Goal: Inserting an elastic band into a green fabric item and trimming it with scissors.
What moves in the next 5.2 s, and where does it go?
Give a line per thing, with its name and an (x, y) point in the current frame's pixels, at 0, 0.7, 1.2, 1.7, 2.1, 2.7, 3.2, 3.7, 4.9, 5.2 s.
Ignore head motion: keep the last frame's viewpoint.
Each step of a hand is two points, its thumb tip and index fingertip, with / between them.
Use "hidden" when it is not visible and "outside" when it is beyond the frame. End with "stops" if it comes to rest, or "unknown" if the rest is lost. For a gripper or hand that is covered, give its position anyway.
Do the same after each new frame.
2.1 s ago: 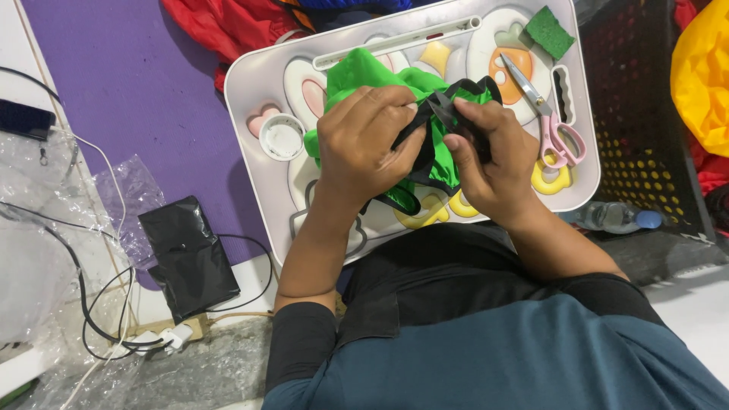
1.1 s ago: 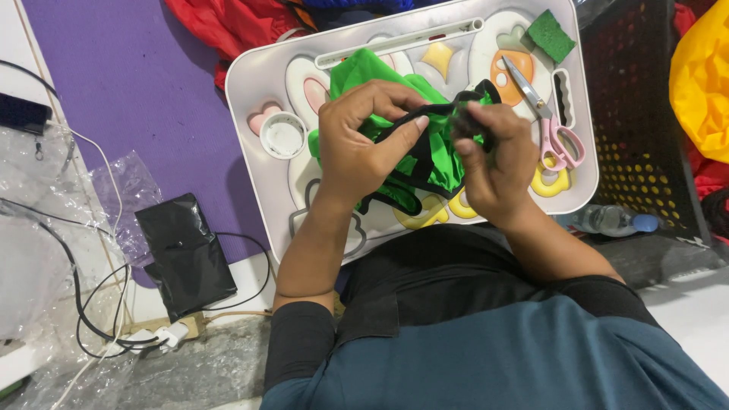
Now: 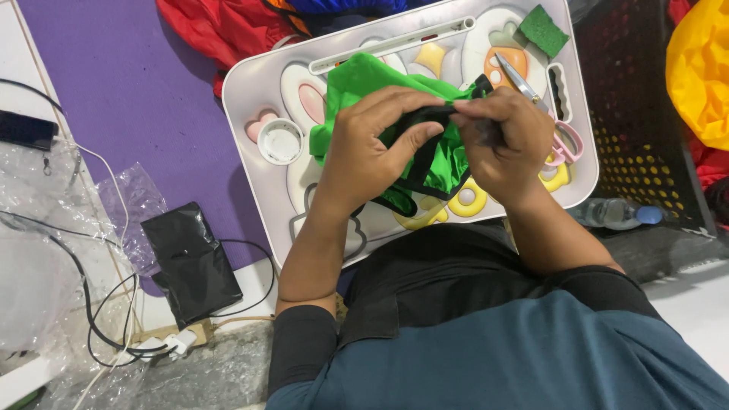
green fabric item with black elastic trim: (410, 130) (415, 128) (413, 129) (409, 129) (410, 129) (412, 133) (430, 144) (460, 147) (405, 170) (394, 171)
small black thread snips: (485, 129) (492, 113) (479, 116) (466, 118) (480, 125) (491, 103) (468, 85) (501, 69) (413, 117) (422, 98)
left hand: (440, 123)/(446, 102) (426, 117)/(424, 99) (431, 113)/(423, 98) (432, 121)/(417, 103) (438, 130)/(428, 109) (428, 118)/(432, 122) (419, 124)/(420, 120) (410, 123)/(417, 111) (382, 142)/(380, 127) (364, 146)/(366, 131)
right hand: (454, 109)/(456, 103) (486, 127)/(493, 91) (471, 127)/(486, 94) (458, 129)/(472, 109) (453, 127)/(461, 102) (470, 111)/(459, 120) (449, 99)/(442, 104) (495, 90)/(500, 41) (423, 129)/(414, 106) (427, 128)/(414, 107)

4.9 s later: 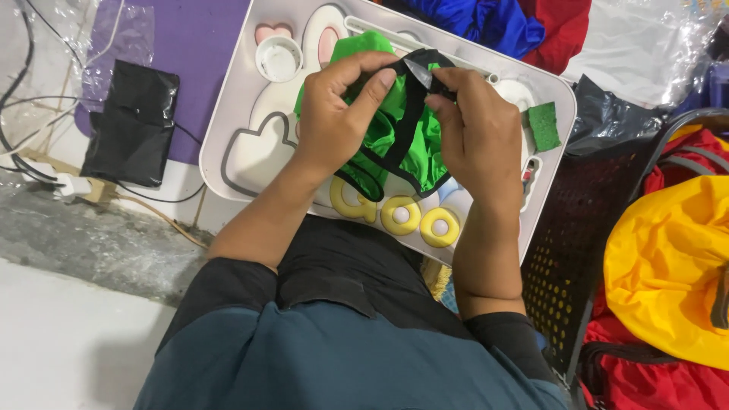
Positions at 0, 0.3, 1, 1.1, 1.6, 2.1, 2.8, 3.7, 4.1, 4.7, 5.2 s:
green fabric item with black elastic trim: (394, 123) (384, 119) (374, 120) (374, 119) (370, 119) (368, 121) (373, 121) (374, 123) (367, 124) stops
small black thread snips: (431, 82) (450, 68) (419, 81) (417, 80) (435, 87) (422, 85) (429, 83) (435, 88) (416, 89) (431, 91) (418, 91)
left hand: (393, 82)/(400, 66) (376, 73)/(386, 62) (376, 71)/(387, 70) (374, 72)/(385, 72) (370, 71)/(381, 74) (373, 75)/(386, 75) (394, 97)/(395, 76) (387, 97)/(390, 84) (385, 101)/(389, 86) stops
right hand: (430, 103)/(440, 69) (433, 104)/(440, 69) (421, 97)/(427, 63) (419, 97)/(425, 65) (426, 98)/(436, 68) (417, 98)/(422, 70) (427, 99)/(431, 67) (432, 103)/(436, 73) (416, 103)/(420, 73) (428, 104)/(433, 73) (419, 104)/(423, 72)

